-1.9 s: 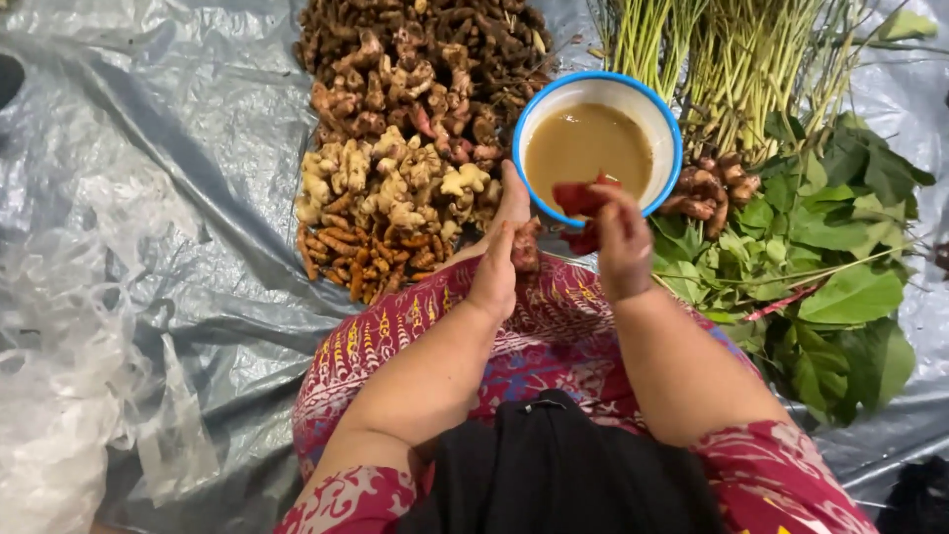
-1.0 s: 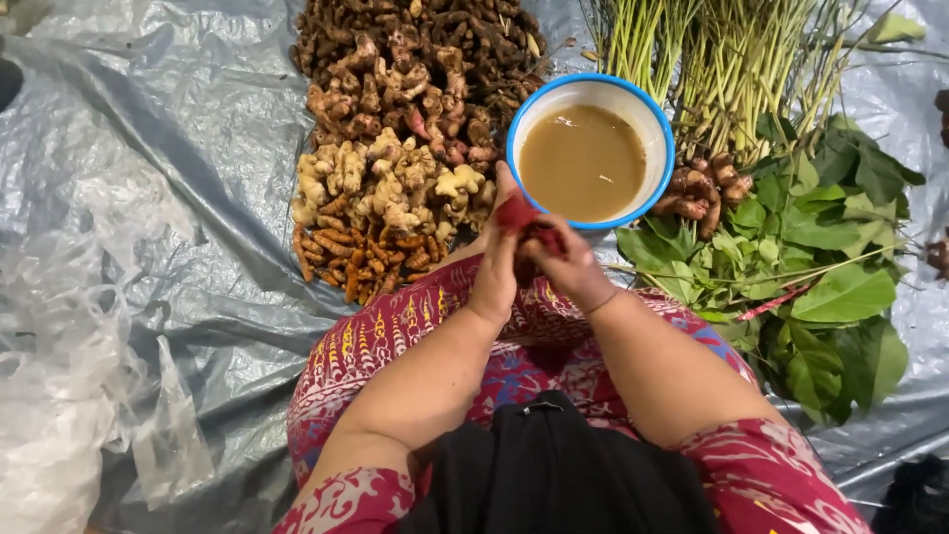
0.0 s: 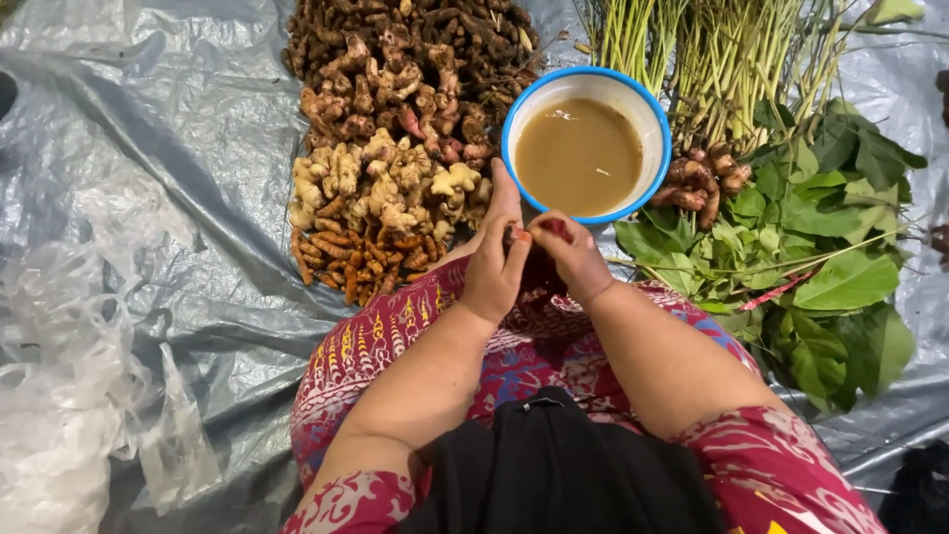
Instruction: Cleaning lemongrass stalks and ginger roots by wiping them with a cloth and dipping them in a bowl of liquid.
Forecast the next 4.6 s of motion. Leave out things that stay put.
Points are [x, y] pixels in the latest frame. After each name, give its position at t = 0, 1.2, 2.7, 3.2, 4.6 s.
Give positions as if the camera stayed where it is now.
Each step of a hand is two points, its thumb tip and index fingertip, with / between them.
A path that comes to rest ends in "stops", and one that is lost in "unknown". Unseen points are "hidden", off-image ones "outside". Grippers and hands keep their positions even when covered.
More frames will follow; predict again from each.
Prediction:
dark red cloth: [546, 255] [546, 238] [553, 241] [729, 231] [707, 220]
pinkish ginger root: [516, 240] [542, 264] [551, 209] [784, 174] [722, 187]
left hand: [527, 231]/[515, 191] [556, 279]/[545, 264] [541, 264]/[536, 198] [503, 220]/[497, 191] [473, 154]/[476, 130]
right hand: [534, 235]/[530, 229] [540, 241]/[534, 226] [541, 228]/[541, 216] [753, 177]/[765, 188] [742, 180]/[754, 177]

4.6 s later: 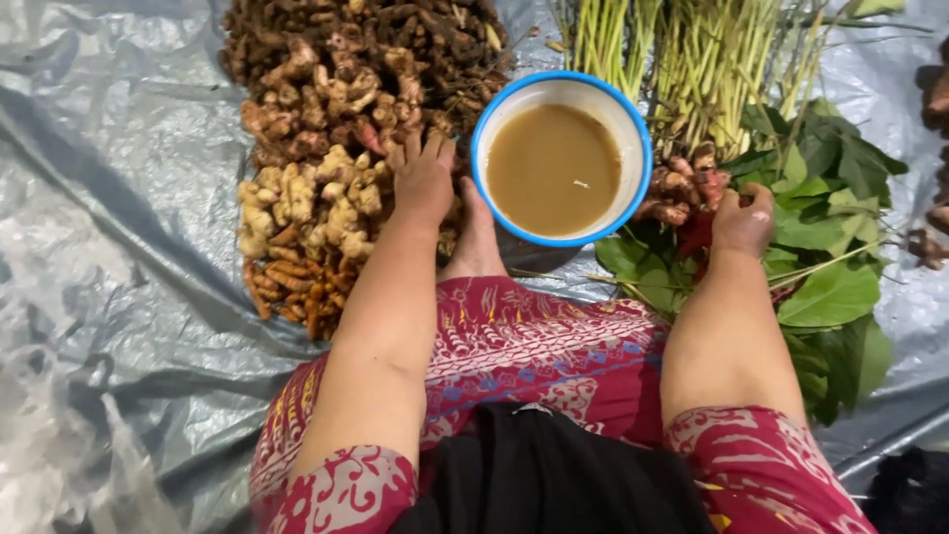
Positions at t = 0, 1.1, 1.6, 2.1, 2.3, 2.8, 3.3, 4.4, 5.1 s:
dark red cloth: [697, 233] [712, 208] [726, 186] [479, 212] [468, 251] [497, 254] [549, 242] [519, 252] [524, 246]
brown knobby ginger root: hidden hidden hidden [475, 242] [479, 254] [488, 280] [521, 285] [510, 296] [517, 296]
left hand: [447, 174]/[449, 148] [435, 169]/[450, 144] [425, 151]/[421, 115] [492, 243]/[499, 227] [473, 279]/[484, 280] [499, 286]/[489, 255] [513, 295]/[506, 263] [500, 292]/[507, 274] [531, 327]/[512, 268]
right hand: [733, 192]/[746, 188] [755, 180]/[756, 173] [773, 160]/[776, 148] [492, 270]/[492, 232] [482, 285]/[478, 251] [503, 269]/[495, 247] [578, 211]/[559, 207] [529, 265]/[517, 255] [527, 243]/[521, 239]

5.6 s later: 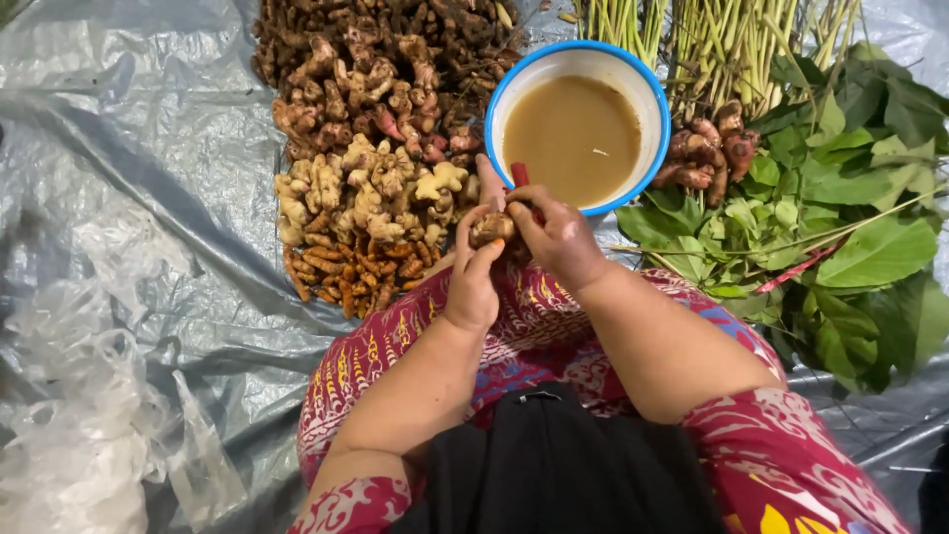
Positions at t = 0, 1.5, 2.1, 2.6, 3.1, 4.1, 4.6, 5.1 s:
dark red cloth: [523, 190] [498, 211] [528, 220] [544, 213] [531, 233] [785, 152] [683, 125] [547, 233]
brown knobby ginger root: [495, 230] [514, 241] [527, 246] [490, 221] [531, 185] [713, 121] stops
left hand: [499, 235]/[483, 201] [518, 256]/[500, 205] [537, 256]/[532, 236] [480, 229]/[472, 209] [496, 233]/[496, 192] [448, 195]/[442, 175] [446, 171]/[446, 153] [454, 157]/[457, 132]
right hand: [512, 207]/[506, 196] [516, 216]/[511, 199] [537, 189]/[530, 185] [555, 168]/[541, 169] [510, 212]/[519, 198] [740, 142]/[750, 129] [709, 121]/[698, 110] [564, 245]/[548, 232]

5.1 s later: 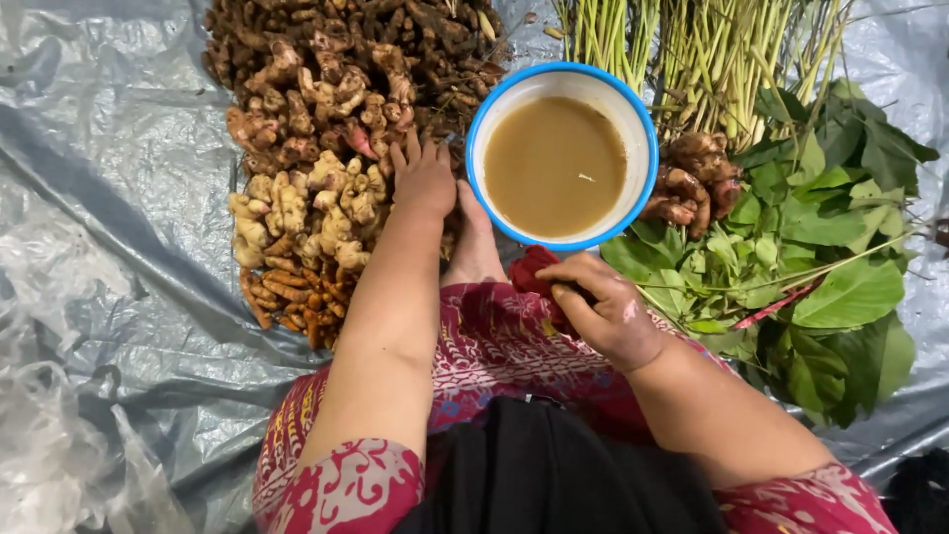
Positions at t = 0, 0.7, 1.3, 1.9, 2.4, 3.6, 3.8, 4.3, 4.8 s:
dark red cloth: [537, 276] [567, 250] [471, 268] [574, 261] [503, 309] [516, 327] [539, 314] [517, 307] [497, 291]
small reddish ginger root: hidden [448, 202] [484, 256] [520, 310] [500, 281] [502, 290] [511, 297] [492, 291] [517, 317]
left hand: [439, 176]/[443, 148] [427, 165]/[442, 173] [491, 273]/[513, 266] [503, 286]/[523, 267] [484, 268]/[485, 255] [510, 318]/[509, 303] [519, 319]/[517, 285] [509, 316]/[511, 283] [531, 343]/[527, 335]
right hand: [555, 290]/[539, 276] [568, 259]/[569, 232] [498, 275]/[484, 262] [593, 228]/[593, 202] [507, 296]/[498, 261] [508, 283]/[497, 264] [518, 266]/[510, 255] [511, 290]/[496, 263] [513, 295]/[496, 283]

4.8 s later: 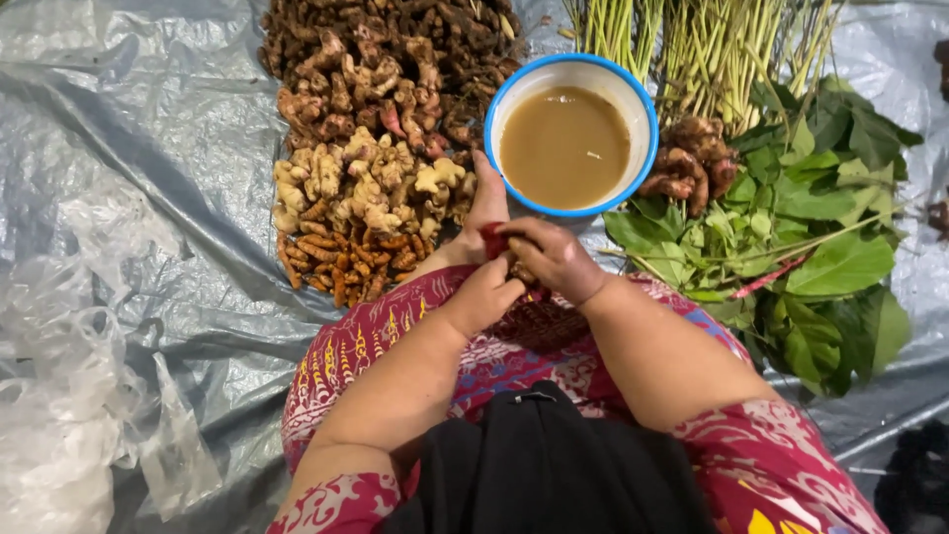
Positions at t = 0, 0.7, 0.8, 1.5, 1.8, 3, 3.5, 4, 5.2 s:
dark red cloth: [501, 240] [558, 277] [564, 276] [740, 197] [787, 151] [740, 128] [739, 130] [676, 130] [534, 272]
small reddish ginger root: [519, 267] [526, 249] [533, 247] [764, 145] [737, 142] hidden hidden hidden [732, 142]
long tan ginger root: hidden hidden hidden hidden hidden hidden [464, 125] [435, 150] [515, 251]
left hand: [531, 290]/[528, 285] [517, 269]/[527, 231] [521, 270]/[531, 225] [516, 264]/[518, 225] [491, 238]/[492, 208] [482, 141]/[469, 130] [461, 138]/[460, 122] [426, 120]/[428, 124] [529, 254]/[521, 239]
right hand: [516, 245]/[500, 233] [534, 253]/[535, 245] [548, 246]/[544, 237] [774, 153]/[783, 152] [748, 155]/[765, 146] [772, 115]/[777, 88] [768, 115]/[772, 89] [693, 120]/[716, 82] [525, 216]/[515, 230]

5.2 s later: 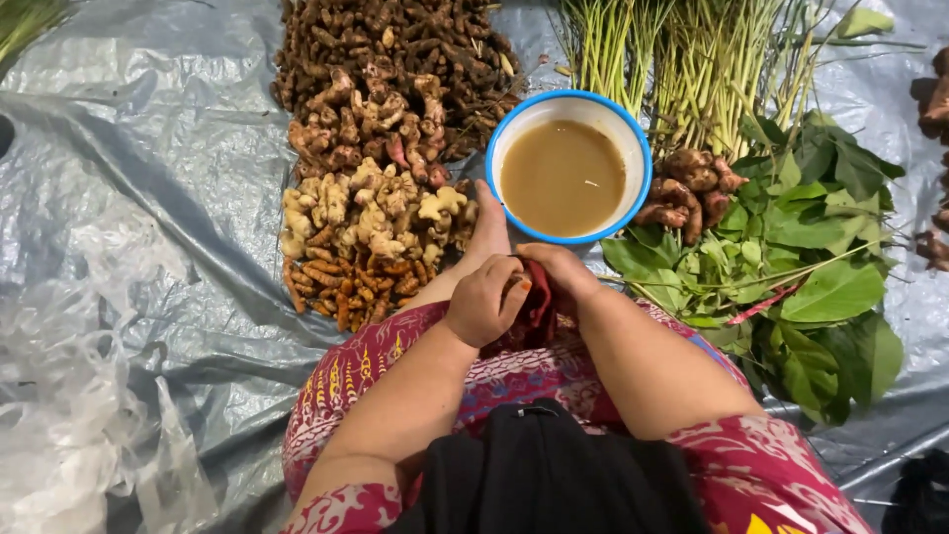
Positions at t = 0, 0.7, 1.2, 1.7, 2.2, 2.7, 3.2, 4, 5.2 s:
dark red cloth: [535, 300] [519, 288] [533, 245] [530, 260] [552, 204] [560, 260] [602, 245] [690, 231] [548, 325]
long tan ginger root: [517, 279] [512, 244] [515, 270] [526, 284] [506, 252] [510, 256] [569, 228] [682, 180] [682, 180]
left hand: [531, 282]/[523, 267] [511, 256]/[514, 217] [530, 296]/[515, 288] [533, 308]/[521, 288] [517, 276]/[494, 225] [512, 270]/[488, 208] [520, 268]/[521, 245] [483, 244]/[492, 233] [452, 170]/[447, 170]
right hand: [526, 246]/[516, 259] [518, 235]/[502, 232] [526, 237]/[535, 244] [531, 233]/[524, 246] [566, 216]/[543, 216] [556, 221]/[538, 226] [601, 209]/[593, 210] [717, 193]/[720, 206] [535, 310]/[534, 313]

